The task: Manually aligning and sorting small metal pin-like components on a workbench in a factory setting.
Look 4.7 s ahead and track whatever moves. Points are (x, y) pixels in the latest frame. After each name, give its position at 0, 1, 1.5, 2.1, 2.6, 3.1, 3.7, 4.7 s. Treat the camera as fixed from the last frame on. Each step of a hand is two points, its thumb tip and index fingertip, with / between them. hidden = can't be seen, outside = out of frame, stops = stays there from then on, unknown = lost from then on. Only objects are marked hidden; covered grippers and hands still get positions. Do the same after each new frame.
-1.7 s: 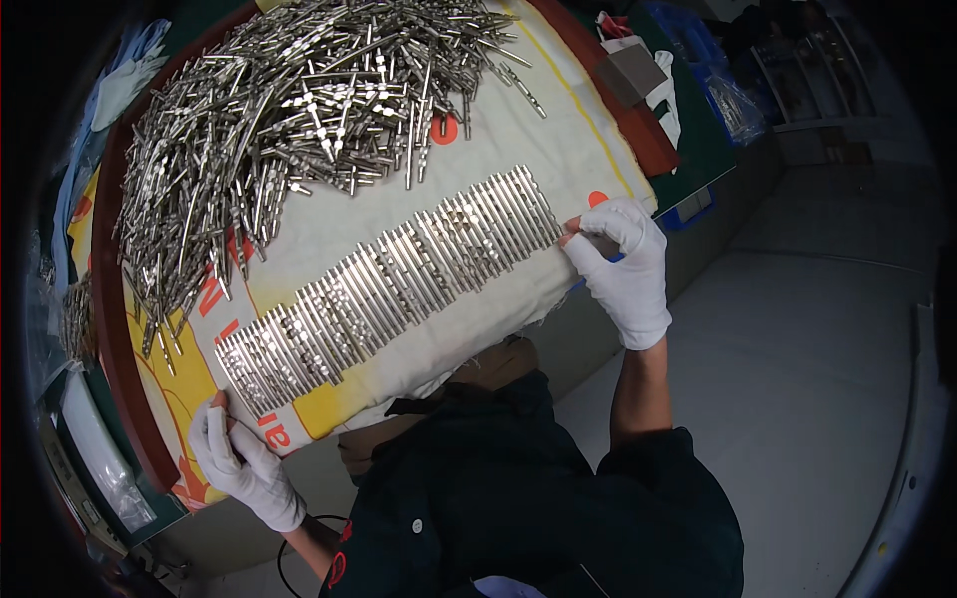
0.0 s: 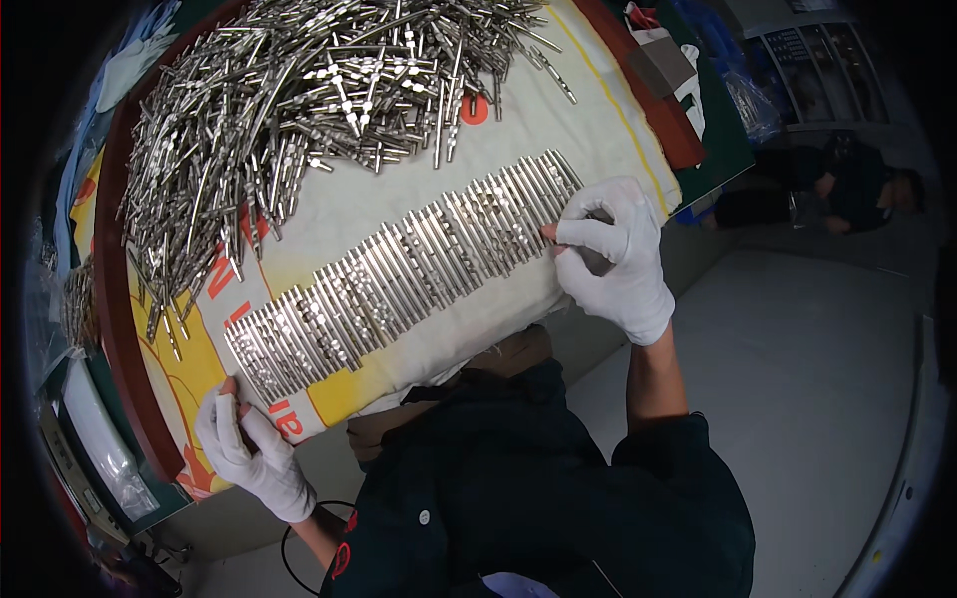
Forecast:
left hand: (231, 414)/(217, 386) (236, 411)/(221, 381) (238, 410)/(221, 382) (243, 408)/(225, 385) (243, 409)/(232, 390) (249, 404)/(232, 386) (254, 401)/(236, 383) (258, 398)/(241, 381)
right hand: (558, 251)/(552, 242) (531, 261)/(528, 245) (518, 274)/(503, 262) (507, 277)/(498, 258) (491, 287)/(478, 276) (473, 289)/(454, 274) (450, 306)/(439, 293) (421, 315)/(398, 306)

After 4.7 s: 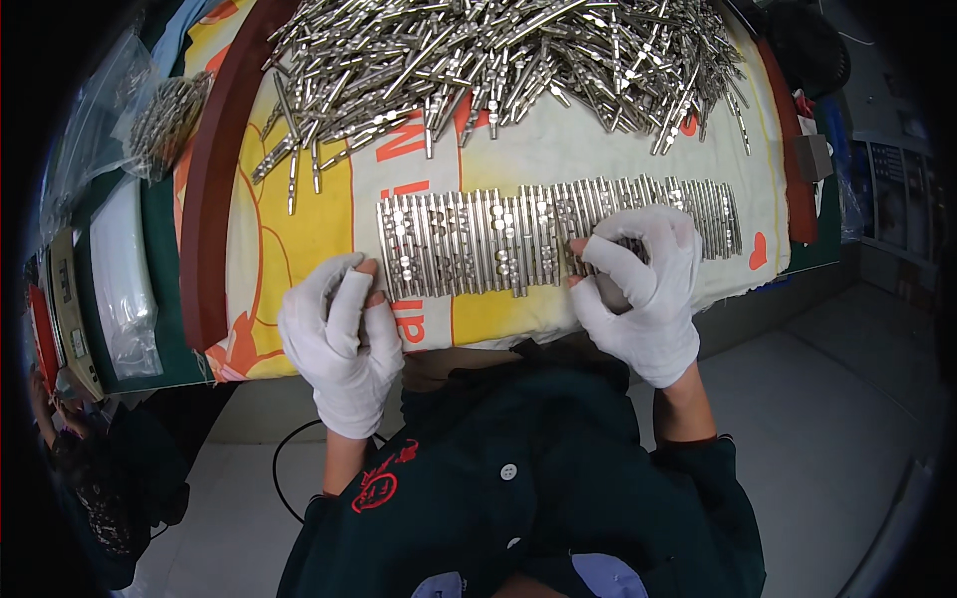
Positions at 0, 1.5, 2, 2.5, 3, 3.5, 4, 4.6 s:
right hand: (581, 275)/(582, 257) (528, 290)/(528, 280) (517, 285)/(496, 272) (497, 293)/(498, 278) (487, 289)/(467, 274) (462, 293)/(464, 283) (461, 290)/(428, 276) (482, 300)/(462, 236)

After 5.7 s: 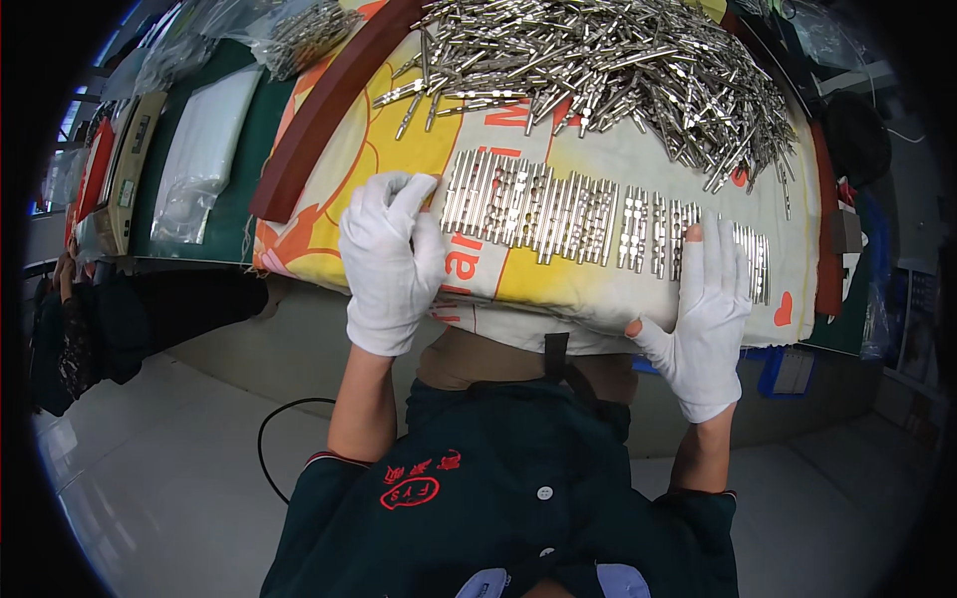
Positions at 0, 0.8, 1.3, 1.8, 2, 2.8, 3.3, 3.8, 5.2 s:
bunch of silver metal pins: (529, 208) (542, 214) (535, 213) (535, 213) (535, 213) (529, 199) (491, 159) (519, 151) (496, 154)
short row of silver metal pins: (695, 245) (720, 256) (720, 251) (735, 268) stops
left hand: (418, 219)/(428, 182) (406, 219)/(415, 186) (408, 219)/(417, 187) (411, 217)/(424, 182) (411, 217)/(423, 183) (463, 181)/(434, 179) (467, 169)/(452, 149) (513, 200)/(469, 164) (456, 156)/(455, 151)
right hand: (612, 324)/(694, 223) (528, 364)/(584, 245) (586, 349)/(649, 258) (655, 308)/(660, 270) (654, 301)/(658, 269) (619, 236)/(624, 232) (520, 203)/(522, 195) (542, 196)/(528, 185) (599, 92)/(593, 57)

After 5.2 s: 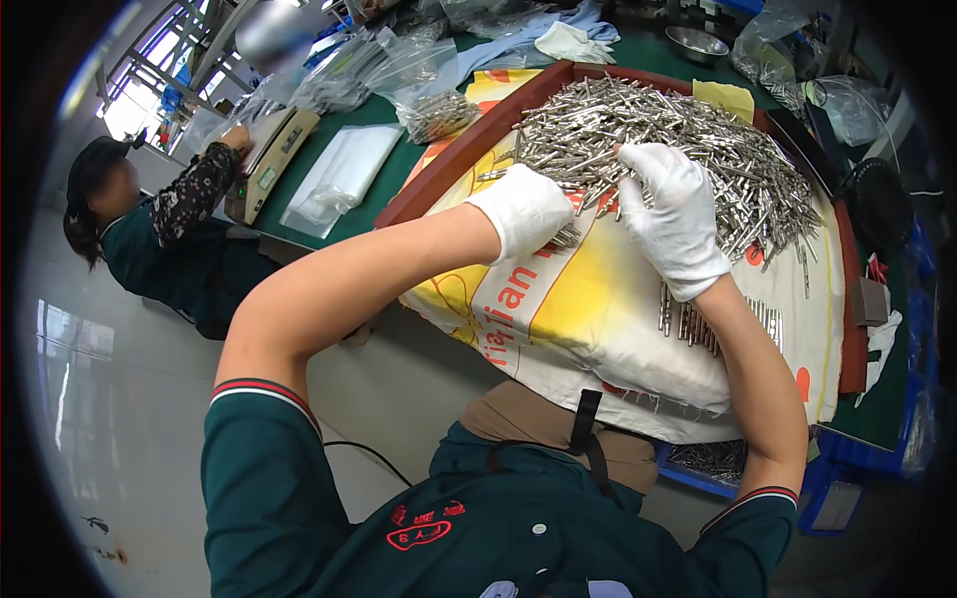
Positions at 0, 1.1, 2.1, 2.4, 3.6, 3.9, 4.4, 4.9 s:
bunch of silver metal pins: (559, 232) (588, 256) (585, 250) (584, 249) (565, 261) (576, 263) (574, 250) (596, 251)
left hand: (529, 228)/(529, 225) (597, 275)/(598, 252) (593, 280)/(604, 243) (605, 272)/(601, 260) (598, 272)/(601, 231) (601, 280)/(600, 252) (595, 286)/(588, 192) (594, 273)/(576, 190)
right hand: (622, 180)/(615, 152) (622, 185)/(614, 169) (498, 267)/(515, 205) (616, 128)/(572, 150) (548, 202)/(544, 183) (532, 190)/(545, 186) (532, 270)/(582, 220) (569, 258)/(587, 253)

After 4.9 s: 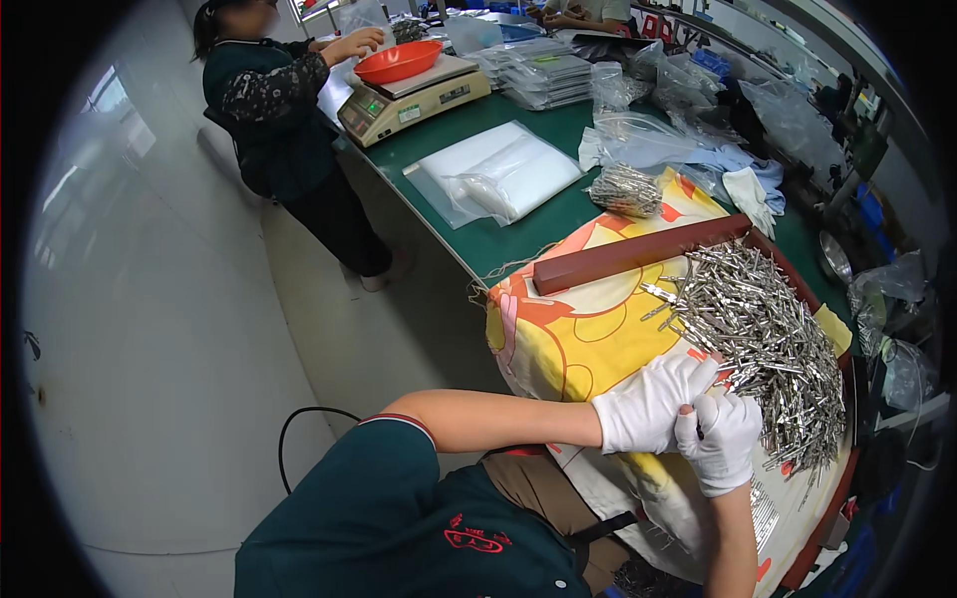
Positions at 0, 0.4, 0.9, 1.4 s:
bunch of silver metal pins: (700, 416) (703, 418) (706, 421) (733, 381)
left hand: (684, 428)/(715, 358) (677, 430)/(707, 371) (699, 446)/(727, 414) (734, 415)/(731, 412)
right hand: (679, 409)/(694, 415) (684, 396)/(696, 413) (715, 400)/(720, 409) (744, 358)/(761, 340)

